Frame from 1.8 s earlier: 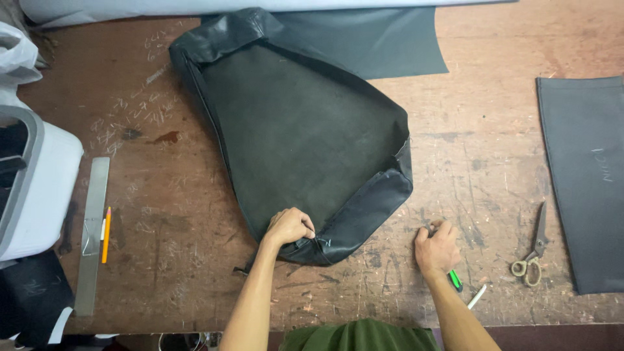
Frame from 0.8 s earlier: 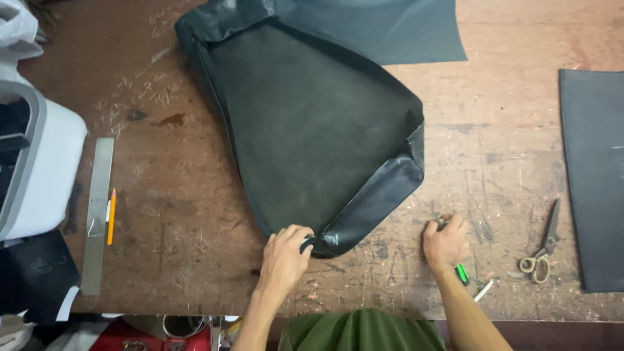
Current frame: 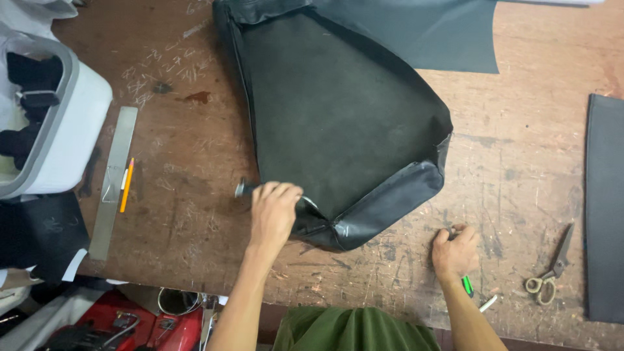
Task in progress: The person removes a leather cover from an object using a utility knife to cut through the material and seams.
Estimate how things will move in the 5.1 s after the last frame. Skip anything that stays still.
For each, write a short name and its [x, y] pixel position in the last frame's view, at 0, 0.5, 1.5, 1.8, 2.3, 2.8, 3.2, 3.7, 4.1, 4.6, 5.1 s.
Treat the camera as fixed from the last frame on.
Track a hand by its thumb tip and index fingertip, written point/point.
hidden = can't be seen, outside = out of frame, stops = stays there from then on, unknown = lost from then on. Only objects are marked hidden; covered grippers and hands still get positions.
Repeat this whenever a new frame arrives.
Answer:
left hand: [297, 198]/[300, 194] [314, 177]/[315, 166] [311, 221]/[309, 214] stops

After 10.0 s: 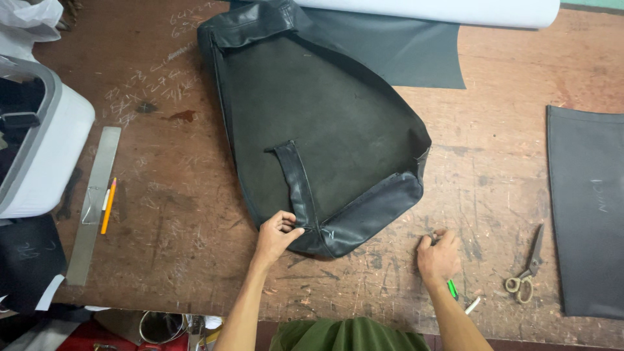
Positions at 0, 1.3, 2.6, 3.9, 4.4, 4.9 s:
black leather seat cover: [313, 130] [314, 129] [335, 151] [363, 159] [361, 173] [361, 165]
green utility knife: [451, 287] [452, 289] [430, 302] [424, 325] [395, 273] [406, 252]
left hand: [302, 229]/[296, 220] [299, 223]/[294, 219] [389, 265]/[394, 246] [376, 262]/[378, 256] [408, 240]/[415, 221] [405, 224]/[404, 220]
right hand: [427, 235]/[439, 233] [427, 237]/[439, 234] [417, 249]/[427, 241] [429, 265]/[414, 273] [413, 255]/[415, 248] [414, 239]/[419, 233]

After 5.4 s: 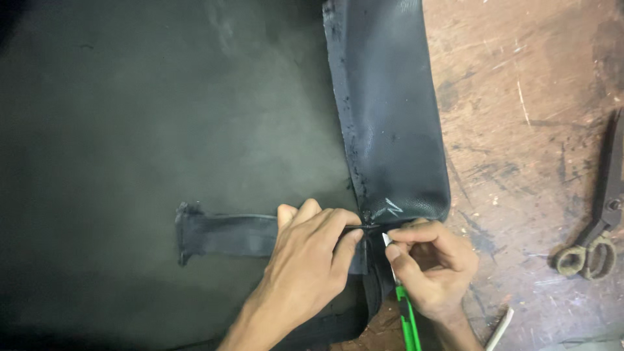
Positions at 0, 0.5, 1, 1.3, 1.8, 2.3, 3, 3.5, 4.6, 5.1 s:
black leather seat cover: [215, 146] [245, 130] [252, 122] [247, 122] [228, 117] [226, 108] [297, 105] [308, 89] [282, 91] [268, 105]
green utility knife: [403, 297] [407, 283] [409, 275] [425, 272] [438, 299] [323, 284] [329, 273] hidden [377, 239] [369, 238]
left hand: [361, 237]/[357, 229] [364, 261]/[365, 236] [356, 231]/[354, 223] [355, 228]/[355, 219] [355, 231]/[351, 219] [365, 230]/[360, 226] [381, 234]/[384, 225] [367, 218]/[375, 208] [354, 232]/[372, 212] [347, 227]/[361, 209]
right hand: [393, 246]/[395, 235] [393, 238]/[391, 227] [393, 234]/[390, 224] [419, 240]/[416, 214] [453, 264]/[435, 254] [371, 257]/[385, 251] [353, 254]/[370, 251] [347, 270]/[370, 255] [383, 239]/[390, 230] [374, 233]/[380, 222]

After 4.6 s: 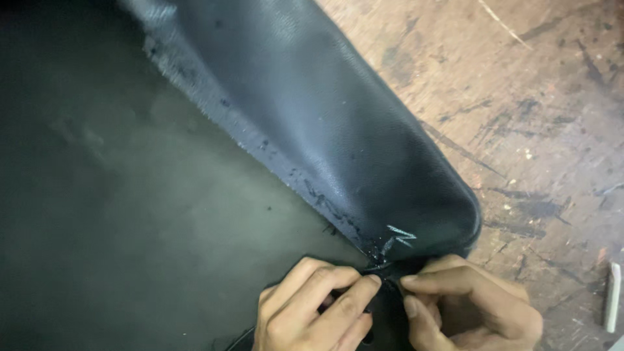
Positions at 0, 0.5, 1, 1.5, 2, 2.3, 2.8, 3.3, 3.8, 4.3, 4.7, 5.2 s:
black leather seat cover: [215, 190] [216, 203] [214, 210] [216, 211] [215, 213] [214, 214] [214, 214] [212, 215] [210, 216] [213, 210] stops
green utility knife: [404, 297] [392, 300] [392, 298] [397, 307] [400, 301] [404, 296] [433, 297] [402, 299] [428, 311] [410, 310] hidden hidden
left hand: [366, 305]/[373, 280] [353, 303]/[355, 283] [354, 298]/[353, 281] [353, 300]/[351, 282] [351, 301]/[350, 282] [343, 300]/[344, 282] [341, 301]/[337, 282] [344, 304]/[341, 287] [343, 312]/[335, 301] [349, 312]/[337, 298] [356, 315]/[346, 314] [366, 321]/[356, 312]
right hand: [412, 293]/[416, 279] [397, 290]/[399, 274] [396, 284]/[400, 272] [395, 294]/[409, 288] [400, 283]/[411, 284] [406, 288]/[419, 287] [443, 304]/[452, 297] [405, 285]/[427, 282] [422, 305]/[424, 313] [411, 308]/[417, 297] [410, 315]/[419, 310] [400, 316]/[423, 321]

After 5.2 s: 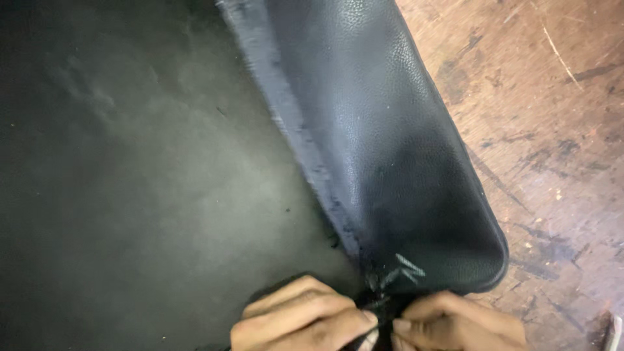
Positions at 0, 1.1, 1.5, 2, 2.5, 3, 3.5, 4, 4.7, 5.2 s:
black leather seat cover: [224, 185] [214, 180] [208, 181] [188, 175] [183, 174] [164, 157] [131, 172] [123, 192] [109, 197] [97, 209]
green utility knife: hidden [416, 324] [417, 315] [430, 314] [457, 320] [435, 327] outside outside stops
left hand: [378, 328]/[367, 317] [378, 308]/[383, 300] outside/[404, 342] outside/[386, 337] outside/[382, 333] [335, 315]/[343, 294] [348, 282]/[344, 270] [327, 316]/[355, 311] [347, 338]/[349, 318] [346, 344]/[349, 321]
right hand: [396, 324]/[420, 331] [430, 324]/[437, 313] [433, 321]/[433, 306] [442, 313]/[442, 292] [468, 328]/[474, 305] [448, 328]/[445, 304] [441, 311]/[441, 291] [440, 310]/[440, 282] stops

